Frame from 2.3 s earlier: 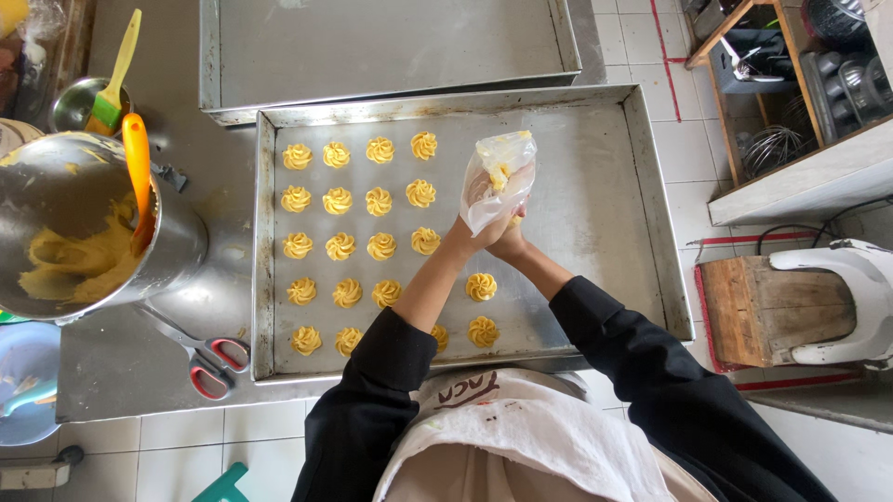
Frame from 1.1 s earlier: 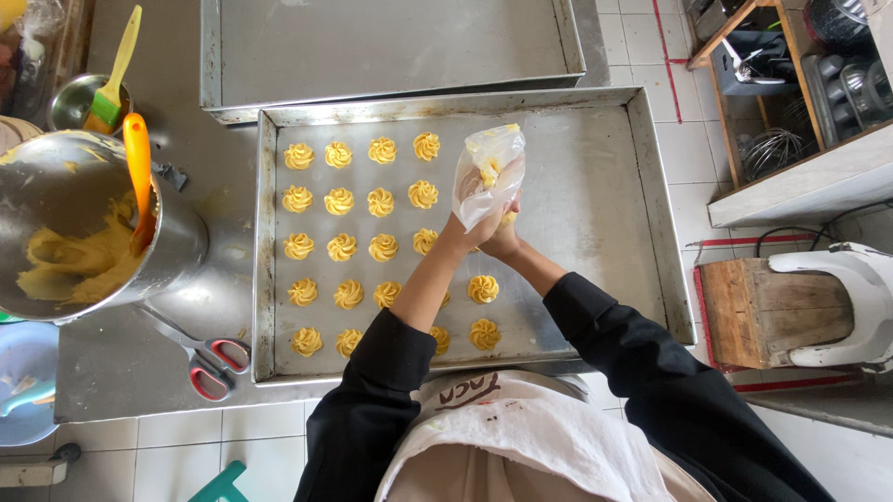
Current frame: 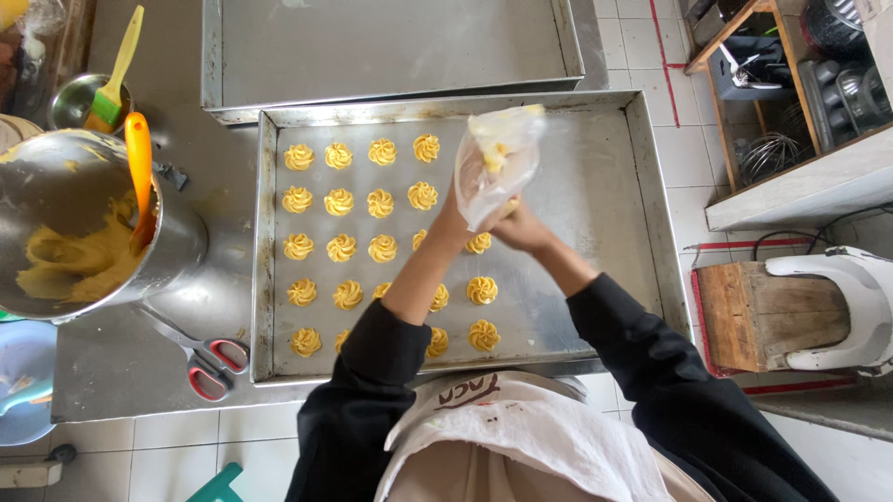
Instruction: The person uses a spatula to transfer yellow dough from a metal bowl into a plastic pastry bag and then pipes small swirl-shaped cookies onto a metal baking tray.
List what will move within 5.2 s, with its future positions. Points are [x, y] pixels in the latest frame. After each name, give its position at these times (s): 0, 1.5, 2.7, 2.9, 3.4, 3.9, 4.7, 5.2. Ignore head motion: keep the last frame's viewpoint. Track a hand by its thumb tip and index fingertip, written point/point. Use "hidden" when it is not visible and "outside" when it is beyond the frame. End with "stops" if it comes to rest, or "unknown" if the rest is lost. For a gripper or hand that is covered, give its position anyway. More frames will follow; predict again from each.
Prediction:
clear plastic piping bag with yellow dough: [497, 165] [480, 124] [479, 125] [477, 122] [481, 120] [481, 120] [529, 90] [517, 103]
left hand: [517, 171]/[524, 154] [501, 112]/[508, 118] [498, 126]/[501, 140] [495, 124]/[498, 138] [494, 129]/[501, 134] [498, 127]/[503, 131] [526, 80]/[516, 51] [532, 120]/[527, 73]
right hand: [470, 219]/[470, 184] [467, 172]/[471, 144] [465, 177]/[469, 149] [456, 173]/[462, 147] [466, 170]/[466, 143] [466, 172]/[466, 149] [484, 130]/[495, 86] [468, 138]/[476, 108]

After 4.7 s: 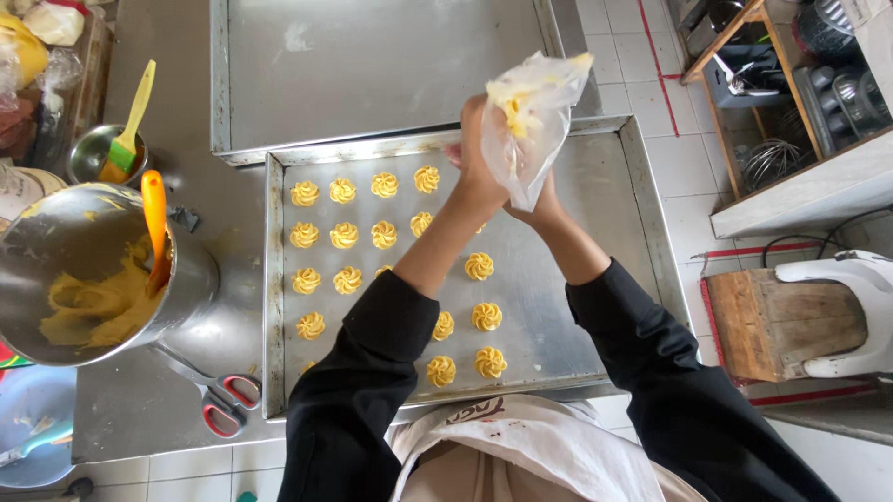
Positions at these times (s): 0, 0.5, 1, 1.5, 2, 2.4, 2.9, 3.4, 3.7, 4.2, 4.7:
clear plastic piping bag with yellow dough: [525, 128] [514, 138] [472, 105] [474, 99] [476, 99] [474, 99] [459, 95] [464, 94] [464, 92] [535, 141] [724, 349]
left hand: [522, 118]/[511, 90] [530, 153]/[523, 109] [488, 97]/[490, 99] [492, 93]/[495, 104] [495, 94]/[499, 105] [491, 92]/[495, 105] [476, 89]/[483, 101] [482, 85]/[485, 99] [481, 84]/[485, 98] [571, 126]/[577, 91] [860, 397]/[858, 285]
right hand: [482, 168]/[491, 126] [467, 174]/[473, 145] [468, 155]/[470, 140] [466, 147]/[468, 130] [474, 145]/[479, 129] [472, 150]/[472, 132] [454, 143]/[456, 129] [463, 144]/[469, 124] [462, 142]/[463, 121] [525, 229]/[533, 155] [720, 403]/[653, 358]

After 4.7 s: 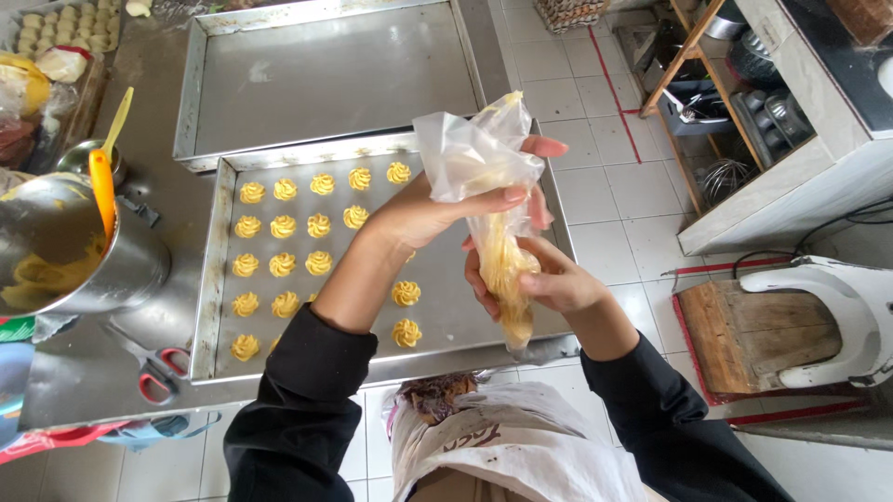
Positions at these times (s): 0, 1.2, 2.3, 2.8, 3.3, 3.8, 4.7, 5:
clear plastic piping bag with yellow dough: [494, 216] [540, 234] [555, 227] [547, 251] [524, 254] [516, 255] [483, 319] [467, 239]
left hand: [527, 203]/[562, 142] [572, 223]/[582, 217] [543, 237]/[563, 213] [555, 247]/[590, 205] [525, 238]/[550, 232] [521, 256]/[546, 240] [470, 326]/[481, 301] [416, 224]/[414, 249]
right hand: [523, 279]/[477, 253] [542, 271]/[519, 248] [560, 241]/[595, 193] [558, 253]/[537, 205] [543, 260]/[524, 243] [545, 256]/[510, 243] [583, 305]/[552, 304] [529, 266]/[510, 265]

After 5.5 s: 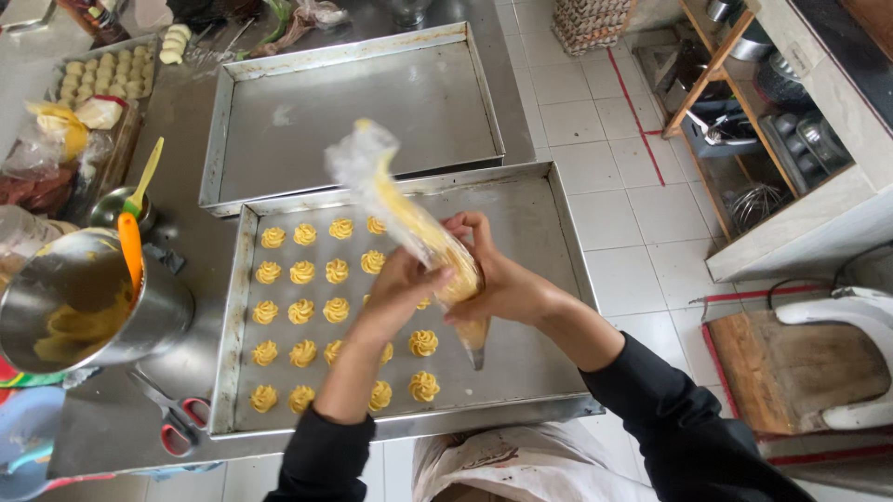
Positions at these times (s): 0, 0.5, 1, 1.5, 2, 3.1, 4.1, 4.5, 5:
clear plastic piping bag with yellow dough: [430, 240] [503, 246] [488, 243] [509, 243] [475, 231] [396, 224] [463, 242] [495, 255] [603, 349]
left hand: [448, 257]/[443, 217] [464, 302]/[458, 266] [470, 309]/[456, 281] [488, 295]/[464, 253] [509, 315]/[505, 257] [461, 235]/[429, 198] [487, 256]/[488, 238] [488, 263]/[498, 258] [618, 353]/[602, 340]
right hand: [446, 311]/[449, 223] [459, 289]/[482, 230] [499, 244]/[485, 243] [495, 254]/[495, 241] [470, 264]/[472, 243] [470, 288]/[464, 261] [484, 326]/[472, 310] [467, 311]/[460, 306] [495, 324]/[503, 310]

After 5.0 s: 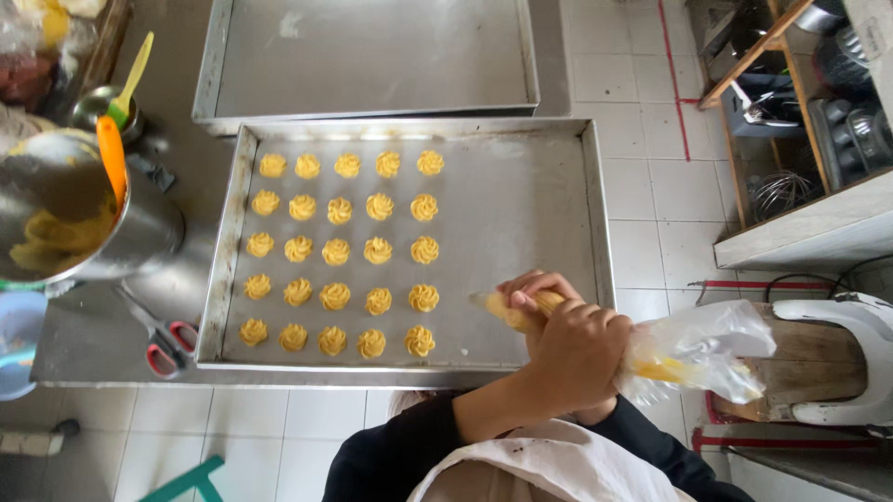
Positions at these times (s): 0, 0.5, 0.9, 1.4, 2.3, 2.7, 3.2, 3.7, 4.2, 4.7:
clear plastic piping bag with yellow dough: [621, 349] [538, 263] [523, 270] [516, 273] [518, 282] [515, 280] [518, 279] [520, 292] [514, 287] [550, 243]
left hand: [634, 353]/[619, 337] [528, 287]/[532, 278] [516, 287]/[513, 296] [509, 294]/[509, 300] [509, 299]/[512, 304] [504, 300]/[506, 307] [509, 302]/[514, 301] [517, 314]/[517, 314] [510, 309]/[507, 317] [519, 256]/[513, 268]
right hand: [509, 303]/[521, 289] [481, 316]/[483, 305] [479, 320]/[484, 312] [474, 323]/[481, 306] [482, 321]/[490, 298] [486, 314]/[495, 295] [485, 301]/[499, 288] [494, 286]/[519, 293] [490, 284]/[512, 290] [474, 267]/[467, 269]

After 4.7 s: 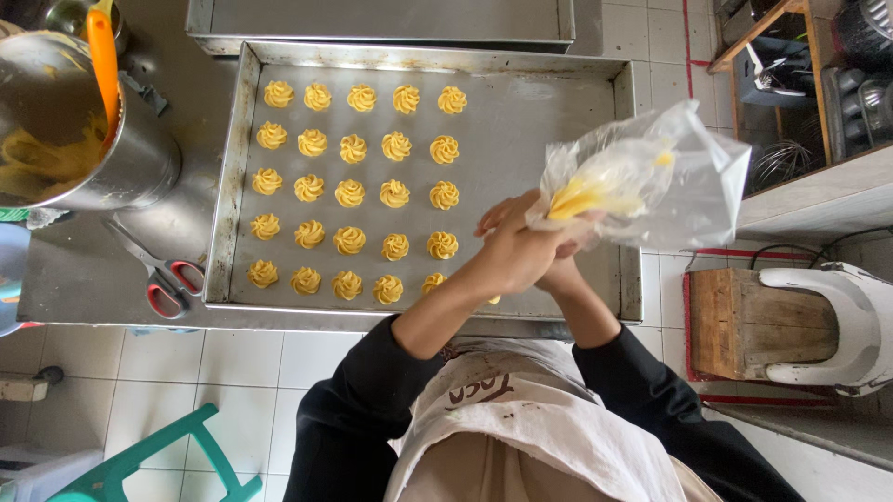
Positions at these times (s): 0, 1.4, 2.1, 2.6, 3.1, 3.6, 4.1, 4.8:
clear plastic piping bag with yellow dough: [593, 195] [534, 161] [526, 167] [525, 160] [535, 162] [599, 103] [523, 104] [526, 106]
left hand: [566, 205]/[558, 219] [538, 181]/[526, 196] [532, 187]/[518, 202] [529, 180]/[518, 196] [541, 182]/[527, 197] [579, 128]/[565, 135] [537, 112]/[519, 136] [542, 112]/[525, 135]
right hand: [503, 221]/[494, 224] [496, 219]/[499, 204] [494, 230]/[494, 208] [489, 223]/[491, 207] [499, 222]/[502, 205] [504, 176]/[502, 173] [500, 167]/[504, 133] [502, 172]/[505, 146]

